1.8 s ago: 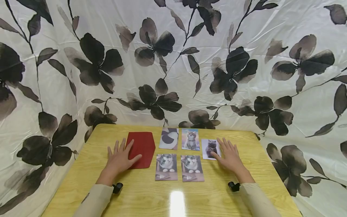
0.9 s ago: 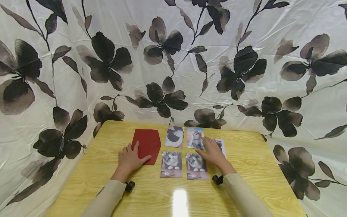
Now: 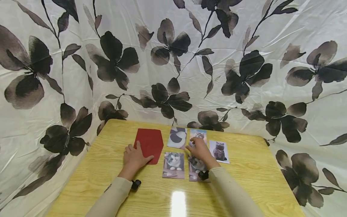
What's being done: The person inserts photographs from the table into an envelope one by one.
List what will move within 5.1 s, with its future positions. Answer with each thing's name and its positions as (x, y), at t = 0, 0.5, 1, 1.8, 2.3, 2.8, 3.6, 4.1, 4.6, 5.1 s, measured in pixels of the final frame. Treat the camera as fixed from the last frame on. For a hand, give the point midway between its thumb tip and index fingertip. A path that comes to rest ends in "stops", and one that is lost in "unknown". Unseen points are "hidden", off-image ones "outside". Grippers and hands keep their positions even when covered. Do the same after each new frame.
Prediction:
red envelope: (149, 146) (149, 145) (148, 145) (150, 140) (151, 140) (154, 140) (157, 140) stops
black-and-white cat photograph: (177, 137) (177, 137) (177, 137) (177, 138) (176, 137) (180, 133) (174, 136) (172, 138) stops
left hand: (141, 148) (138, 150) (137, 151) (138, 144) (140, 144) (143, 145) (147, 146) (148, 146) stops
right hand: (183, 143) (180, 144) (178, 146) (177, 146) (180, 142) (182, 138) (177, 142) (174, 145) (173, 143) (170, 143)

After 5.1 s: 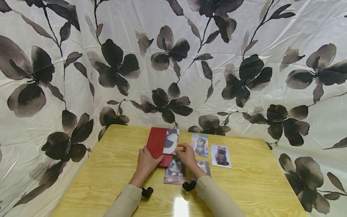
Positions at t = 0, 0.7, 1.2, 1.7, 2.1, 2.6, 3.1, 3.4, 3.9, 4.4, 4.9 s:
right hand: (171, 147) (166, 147) (164, 147) (162, 148) (162, 147) (171, 146) (190, 146) (198, 147) stops

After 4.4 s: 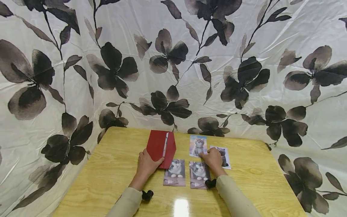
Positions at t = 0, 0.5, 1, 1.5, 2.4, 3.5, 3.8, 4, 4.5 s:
pastel blue kitten photograph: (198, 146) (197, 147) (195, 147) (192, 144) (185, 141) (174, 145) stops
right hand: (198, 154) (198, 151) (198, 151) (196, 151) (188, 149) (178, 152) (177, 152) (176, 152) (174, 151)

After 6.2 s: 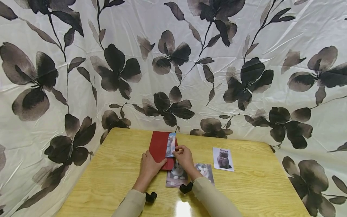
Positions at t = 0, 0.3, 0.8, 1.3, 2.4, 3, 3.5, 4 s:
right hand: (169, 149) (168, 149) (166, 150) (165, 150) (165, 151) (174, 148) (190, 147) (205, 149)

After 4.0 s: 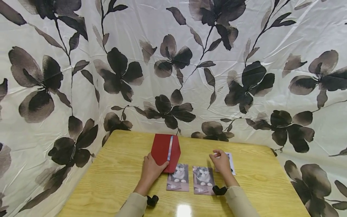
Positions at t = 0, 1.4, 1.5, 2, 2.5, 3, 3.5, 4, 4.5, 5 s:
dark gray cat photograph with white background: (226, 163) (226, 163) (226, 163) (224, 161) (223, 162) (220, 159) (215, 152) (205, 148) (196, 148) (188, 147)
right hand: (206, 152) (223, 166) (223, 165) (223, 166) (224, 165) (223, 163) (216, 157) (207, 153) (199, 153) (190, 151)

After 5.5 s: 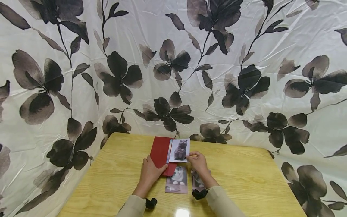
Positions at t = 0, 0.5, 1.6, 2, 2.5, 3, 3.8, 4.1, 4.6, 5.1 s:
dark gray cat photograph with white background: (179, 151) (177, 152) (174, 150) (172, 150) (171, 150) stops
right hand: (182, 155) (180, 156) (174, 155) (171, 155) (168, 155) (166, 154) (164, 155) (170, 155) (187, 159) (199, 168)

